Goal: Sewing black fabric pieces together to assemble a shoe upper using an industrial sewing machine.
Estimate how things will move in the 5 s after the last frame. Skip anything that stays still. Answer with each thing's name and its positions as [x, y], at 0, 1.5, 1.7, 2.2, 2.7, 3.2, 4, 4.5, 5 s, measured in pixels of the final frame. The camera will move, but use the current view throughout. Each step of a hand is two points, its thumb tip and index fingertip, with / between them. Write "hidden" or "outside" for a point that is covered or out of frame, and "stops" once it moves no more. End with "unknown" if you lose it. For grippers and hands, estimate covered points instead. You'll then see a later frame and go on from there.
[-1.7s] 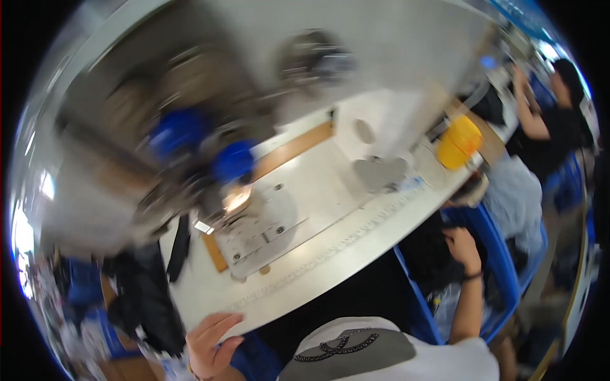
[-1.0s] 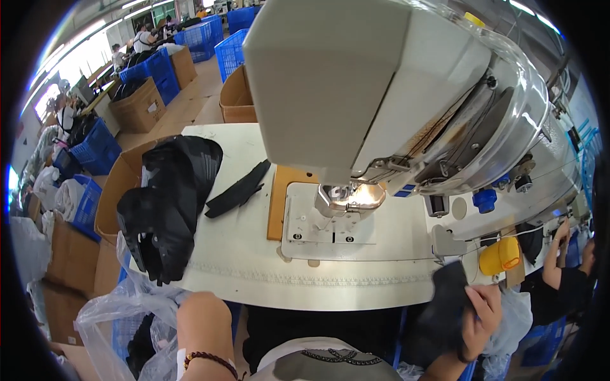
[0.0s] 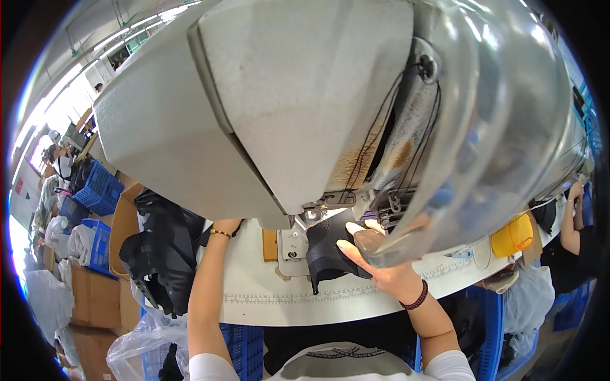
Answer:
curved black fabric strip: [207, 235] [252, 265] [249, 261] [251, 260] [240, 256] [238, 245] [240, 260] [234, 250] [240, 259]
left hand: [248, 206]/[241, 193] [318, 253]/[321, 239] [319, 249]/[323, 238] [318, 246]/[323, 237] [316, 245]/[323, 228] [312, 242]/[320, 227] [294, 243]/[319, 223] [293, 245]/[314, 229] [298, 246]/[314, 230]
right hand: [354, 258]/[345, 249] [352, 261]/[340, 249] [349, 259]/[338, 248] [349, 259]/[339, 248] [356, 256]/[343, 244] [355, 258]/[341, 247] [352, 252]/[342, 241] [359, 252]/[337, 232] [365, 245]/[348, 235]

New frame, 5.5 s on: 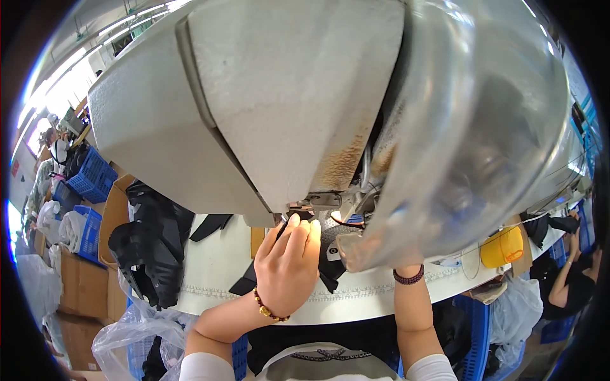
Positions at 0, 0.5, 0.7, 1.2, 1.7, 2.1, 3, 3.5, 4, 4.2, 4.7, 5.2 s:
black fabric shoe upper: [331, 250] [334, 236] [321, 247] [323, 260] [328, 252] [327, 254] [330, 238] [331, 237] [330, 247] [328, 250] [329, 241] [305, 229]
curved black fabric strip: [250, 276] [284, 253] [296, 244] [296, 234] [295, 227] [302, 260] [292, 235] [290, 226] [257, 265] [251, 259] [234, 225] hidden
left hand: [306, 246]/[312, 227] [328, 253]/[318, 224] [307, 299]/[304, 245] [302, 261]/[314, 248] [308, 254]/[316, 240] [295, 270]/[310, 240] [310, 267]/[321, 248] [310, 253]/[322, 235] [312, 251]/[321, 225] [317, 251]/[323, 226] [317, 256]/[320, 229] [318, 245]/[321, 230]
right hand: [359, 230]/[357, 212] [357, 235]/[351, 215] [348, 262]/[345, 241] [330, 269]/[331, 254] [336, 259]/[338, 239] [337, 262]/[342, 234] [340, 257]/[341, 237] [340, 245]/[339, 233] [336, 247]/[332, 238] [327, 250]/[332, 239] [313, 258]/[308, 253] [352, 230]/[349, 215]

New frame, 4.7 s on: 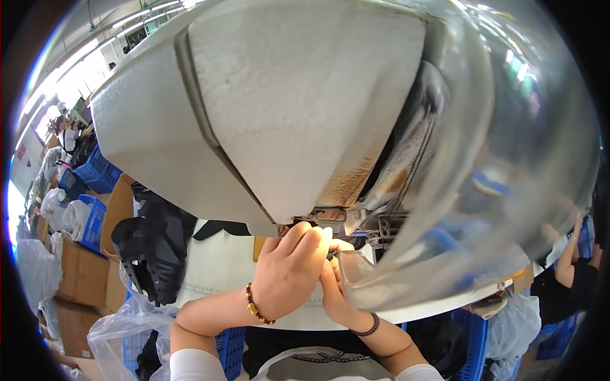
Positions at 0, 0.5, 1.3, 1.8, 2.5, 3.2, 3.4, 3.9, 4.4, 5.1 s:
black fabric shoe upper: [332, 250] [309, 237] [318, 253] [319, 261] [320, 266] [320, 264] [321, 266] [323, 265] [308, 256] [311, 257]
left hand: [319, 264]/[324, 238] [321, 253]/[324, 238] [282, 240]/[311, 231] [295, 249]/[313, 236] [304, 249]/[311, 238] [300, 247]/[314, 230] [302, 248]/[316, 230] [303, 247]/[317, 231] [300, 240]/[291, 222] [293, 245]/[310, 235]
right hand: [315, 265]/[311, 261] [356, 240]/[354, 225] [352, 259]/[342, 248] [337, 266]/[335, 241] [337, 267]/[336, 245] [323, 272]/[340, 234] [321, 268]/[335, 231] [326, 267]/[339, 236] [348, 250]/[350, 220] [349, 214]/[343, 185]

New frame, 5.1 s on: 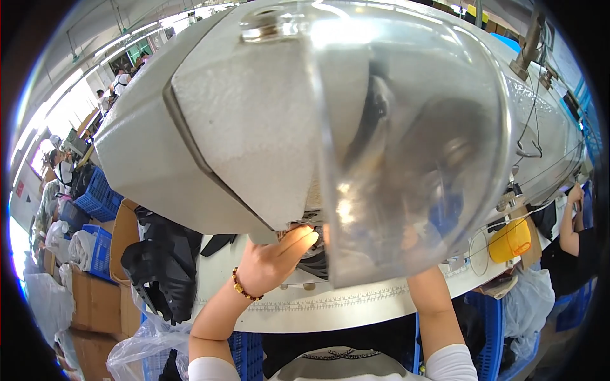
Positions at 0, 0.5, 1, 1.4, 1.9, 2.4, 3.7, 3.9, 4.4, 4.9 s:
black fabric shoe upper: [315, 259] [313, 261] [299, 250] [323, 251] [308, 236] hidden hidden hidden [325, 249] [316, 244]
curved black fabric strip: hidden hidden hidden [312, 283] [325, 286] [323, 308] [332, 309] [336, 312] [299, 275] [288, 266]
left hand: [296, 250]/[312, 238] [298, 247]/[311, 236] [275, 227]/[266, 212] [306, 273]/[317, 252] [317, 269]/[323, 248] [318, 269]/[321, 254] [310, 275]/[318, 259] [311, 278]/[319, 258] [291, 255]/[315, 240] [291, 247]/[319, 230]
right hand: [348, 213]/[338, 186] [348, 219]/[339, 193] [336, 257]/[326, 231] [351, 258]/[342, 241] [362, 257]/[358, 235] [351, 252]/[346, 236] [356, 256]/[350, 243] [357, 254]/[351, 241] [351, 256]/[347, 238] [341, 260]/[338, 239]

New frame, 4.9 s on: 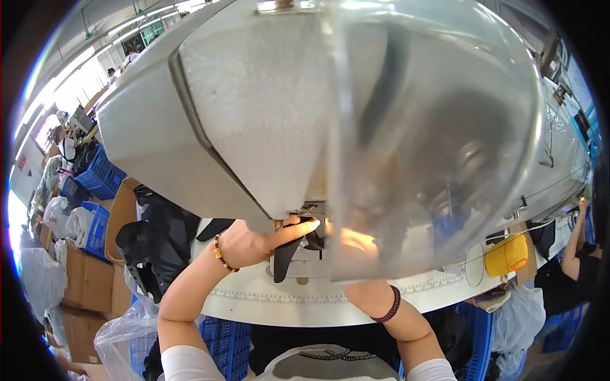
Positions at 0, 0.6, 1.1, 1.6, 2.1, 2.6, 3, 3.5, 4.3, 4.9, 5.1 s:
black fabric shoe upper: [314, 238] [325, 281] hidden hidden hidden hidden hidden hidden [328, 241] [318, 267] [334, 266]
curved black fabric strip: [284, 258] hidden hidden hidden hidden hidden hidden hidden hidden [286, 266] [314, 273]
left hand: [288, 239]/[319, 225] [308, 255]/[315, 242] [311, 256]/[315, 237] [312, 274]/[315, 256] [302, 250]/[309, 235] [297, 243]/[304, 232] [294, 249]/[300, 233] [306, 244]/[312, 230] [229, 179]/[230, 164] [285, 243]/[302, 222] [300, 252]/[312, 224]
right hand: [337, 257]/[336, 235] [327, 271]/[323, 263] [322, 278]/[319, 264] [351, 253]/[345, 244] [339, 261]/[337, 246] [333, 253]/[333, 237] [337, 260]/[334, 237] [334, 247]/[337, 226] [322, 264]/[331, 249] [323, 253]/[327, 247] [336, 251]/[335, 238]

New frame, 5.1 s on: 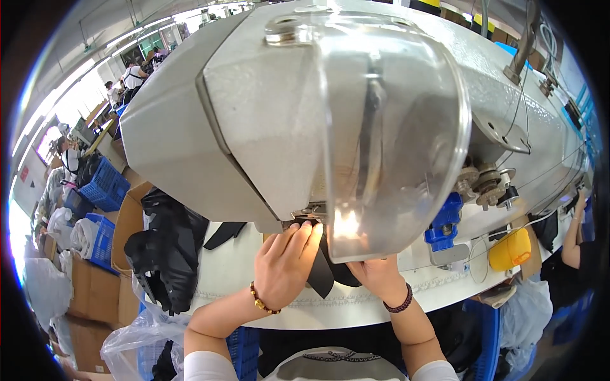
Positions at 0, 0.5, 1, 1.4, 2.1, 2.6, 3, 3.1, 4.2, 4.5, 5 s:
black fabric shoe upper: [339, 267] [332, 251] hidden hidden [304, 238] [292, 237] hidden hidden [306, 239] [309, 234] [313, 226]
curved black fabric strip: [320, 274] [327, 274] hidden hidden hidden hidden hidden hidden [288, 250] [289, 244] hidden
left hand: [306, 254]/[316, 227] [308, 254]/[319, 229] [310, 257]/[318, 244] [305, 258]/[315, 241] [325, 275]/[321, 250] [331, 272]/[326, 257] [310, 259]/[311, 240] [314, 262]/[317, 245] [343, 259]/[338, 251] [328, 255]/[330, 240] [323, 255]/[330, 232]
right hand: [341, 253]/[339, 241] [343, 250]/[339, 239] [350, 252]/[347, 238] [346, 252]/[344, 240] [361, 250]/[354, 236] [361, 250]/[356, 232] [361, 253]/[354, 238] [359, 257]/[352, 243] [364, 232]/[360, 219] [364, 234]/[360, 221] [361, 253]/[350, 240]

